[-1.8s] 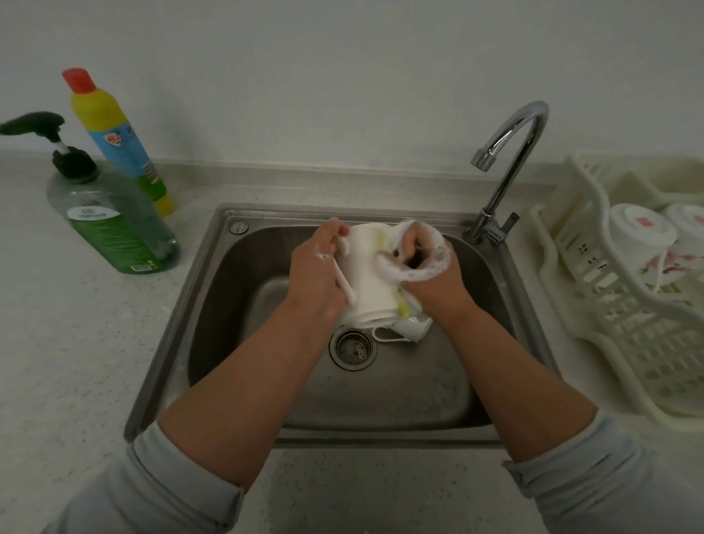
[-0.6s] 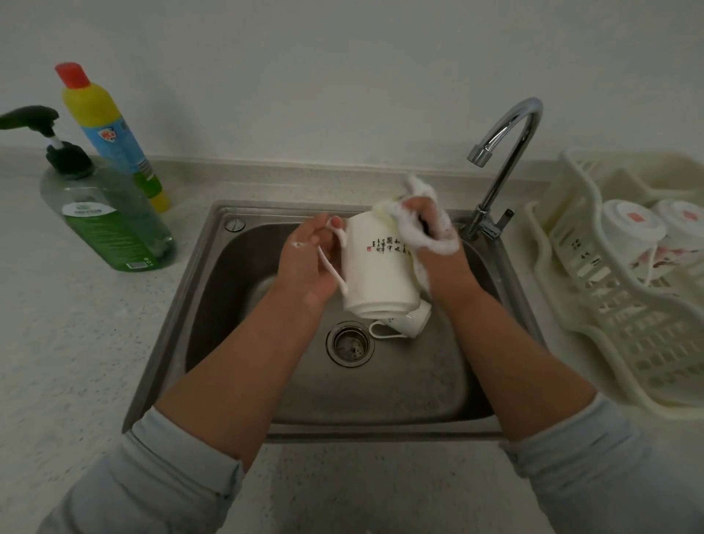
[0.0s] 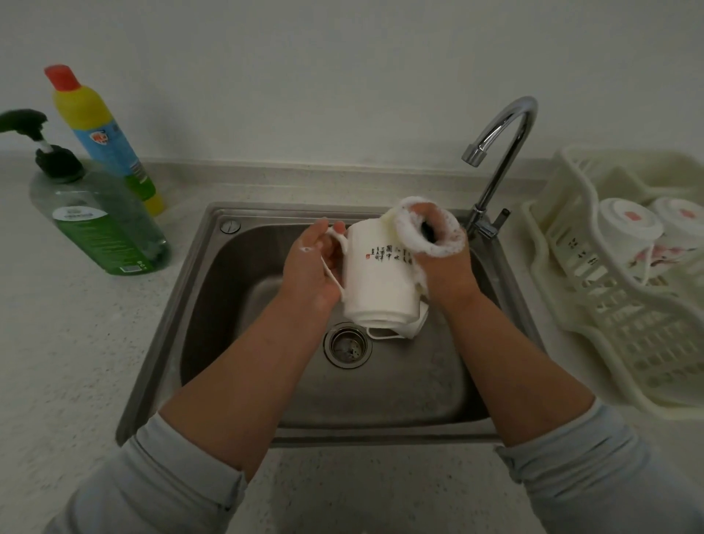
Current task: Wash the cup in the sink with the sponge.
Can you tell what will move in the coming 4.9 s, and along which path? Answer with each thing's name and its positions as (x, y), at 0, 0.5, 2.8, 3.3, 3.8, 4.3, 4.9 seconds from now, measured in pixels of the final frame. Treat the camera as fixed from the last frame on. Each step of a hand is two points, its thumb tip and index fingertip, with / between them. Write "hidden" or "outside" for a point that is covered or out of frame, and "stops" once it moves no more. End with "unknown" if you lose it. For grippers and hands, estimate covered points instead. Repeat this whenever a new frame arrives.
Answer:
white mug with pink flowers and black lettering: (380, 272) (380, 253) hidden (393, 277) (402, 313) (388, 314) (353, 252)
yellow and green sponge: (411, 233) (403, 214) hidden hidden (405, 258) (390, 262) hidden
left hand: (334, 225)/(337, 227) (337, 203)/(339, 212) unknown
right hand: (398, 231)/(399, 215) (391, 214)/(393, 204) unknown

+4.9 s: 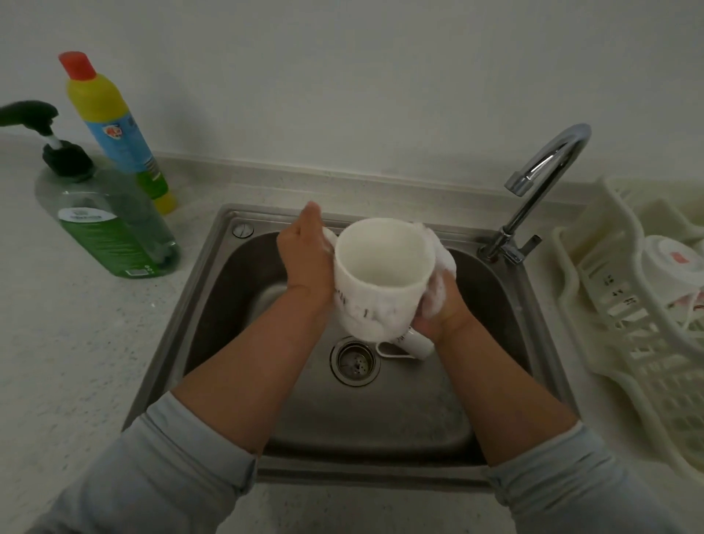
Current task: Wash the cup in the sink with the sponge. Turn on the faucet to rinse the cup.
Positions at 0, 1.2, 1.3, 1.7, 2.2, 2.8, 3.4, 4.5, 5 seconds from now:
white mug with pink flowers and black lettering: (381, 280) (152, 349) (112, 359) (23, 397) (200, 308) (470, 294) (479, 266) (462, 277) (462, 278)
yellow and green sponge: hidden (222, 266) (194, 282) (154, 302) (138, 310) stops
left hand: (313, 207)/(320, 231) (66, 331)/(80, 341) (14, 353)/(28, 366) outside (133, 285)/(119, 309) (440, 266)/(450, 281) (455, 266)/(458, 282) (439, 277)/(437, 284) (439, 277)/(435, 284)
right hand: (410, 234)/(385, 239) (230, 266)/(222, 271) (203, 283)/(196, 290) (139, 307)/(153, 295) (225, 261)/(215, 272) (495, 284)/(455, 276) (545, 246)/(542, 242) (536, 238)/(537, 239) (531, 240)/(532, 241)

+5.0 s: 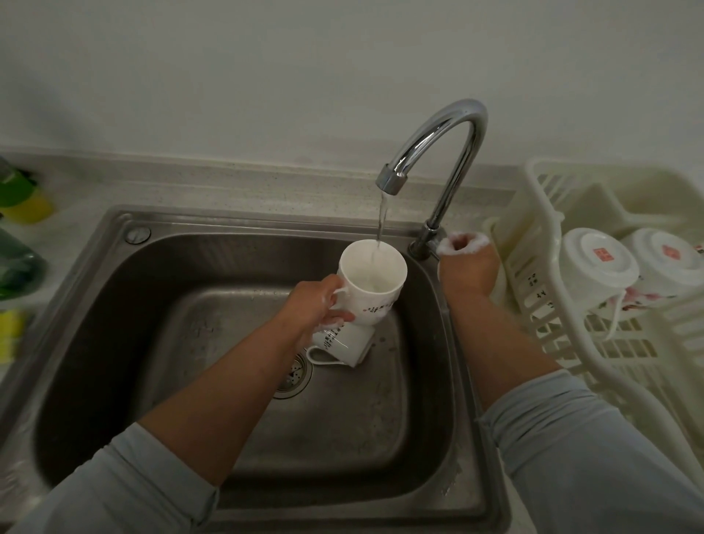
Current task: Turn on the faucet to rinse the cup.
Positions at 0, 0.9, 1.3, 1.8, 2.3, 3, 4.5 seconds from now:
white mug with pink flowers and black lettering: (371, 282) (353, 284) (364, 277) (372, 285) (357, 294) (364, 303) (339, 277)
left hand: (341, 283)/(344, 289) (322, 287)/(336, 291) (335, 277)/(343, 286) (342, 289)/(351, 297) (327, 290)/(335, 296) (334, 297)/(342, 302) (320, 266)/(324, 275)
right hand: (450, 236)/(453, 236) (370, 262)/(357, 275) (383, 265)/(370, 273) (383, 275)/(377, 278) (371, 287)/(367, 288) (376, 293)/(373, 292) (351, 272)/(334, 273)

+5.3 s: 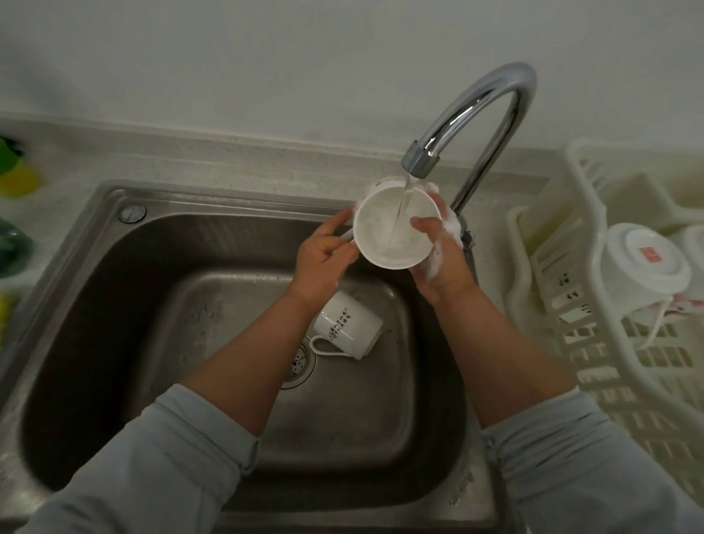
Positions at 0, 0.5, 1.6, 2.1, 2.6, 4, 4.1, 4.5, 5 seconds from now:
white mug with pink flowers and black lettering: (393, 224) (369, 205) (415, 225) (413, 273) (370, 314) (374, 265) (373, 269) (366, 267) (355, 289)
left hand: (364, 245)/(373, 252) (344, 231)/(333, 254) (387, 237)/(398, 234) (378, 279)/(402, 282) (334, 295)/(319, 308) (351, 311)/(328, 312) (351, 313)/(329, 311) (347, 312)/(346, 296) (329, 269)/(338, 267)
right hand: (408, 223)/(416, 190) (392, 208)/(384, 186) (429, 212)/(447, 190) (406, 225)/(434, 232) (383, 274)/(381, 293) (382, 268)/(382, 245) (381, 283)/(391, 243) (368, 291)/(395, 228) (381, 273)/(370, 286)

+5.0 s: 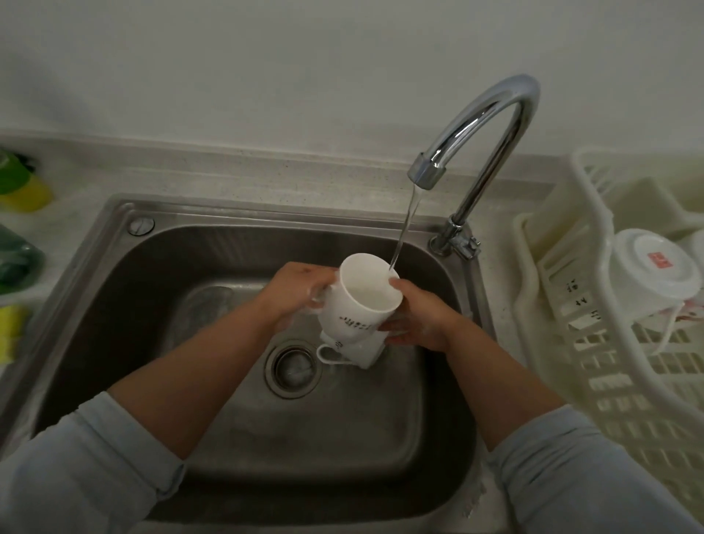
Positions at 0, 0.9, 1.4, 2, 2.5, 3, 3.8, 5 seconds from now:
white mug with pink flowers and black lettering: (362, 297) (394, 253) (390, 293) (372, 306) (379, 309) (366, 308) (385, 303) (388, 264)
left hand: (337, 279)/(346, 276) (362, 260)/(372, 267) (353, 298)/(357, 311) (342, 293)/(351, 299) (347, 297)/(356, 303) (330, 291)/(340, 295) (350, 309)/(360, 302) (352, 271)/(354, 277)
right hand: (388, 281)/(377, 294) (424, 224)/(388, 223) (405, 270)/(402, 278) (394, 287)/(374, 296) (395, 290)/(378, 301) (386, 289)/(371, 300) (399, 287)/(387, 295) (409, 238)/(376, 245)

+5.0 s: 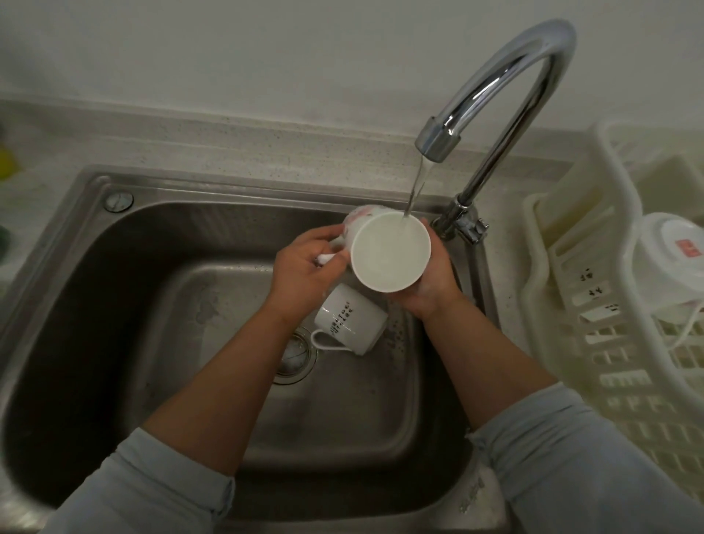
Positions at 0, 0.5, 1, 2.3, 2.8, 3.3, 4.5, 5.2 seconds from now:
white mug with pink flowers and black lettering: (387, 248) (359, 249) (356, 295) (403, 254) (392, 245) (368, 232) (375, 278) (360, 280)
left hand: (348, 255)/(349, 263) (334, 224)/(325, 230) (332, 254)/(325, 267) (363, 253)/(372, 265) (355, 248)/(357, 274) (343, 260)/(330, 281) (338, 313)/(321, 311) (328, 315)/(312, 322)
right hand: (410, 220)/(374, 227) (373, 237)/(343, 254) (372, 263)/(340, 282) (433, 222)/(416, 231) (411, 214)/(393, 216) (384, 219)/(363, 225) (392, 220)/(386, 235) (356, 232)/(371, 214)

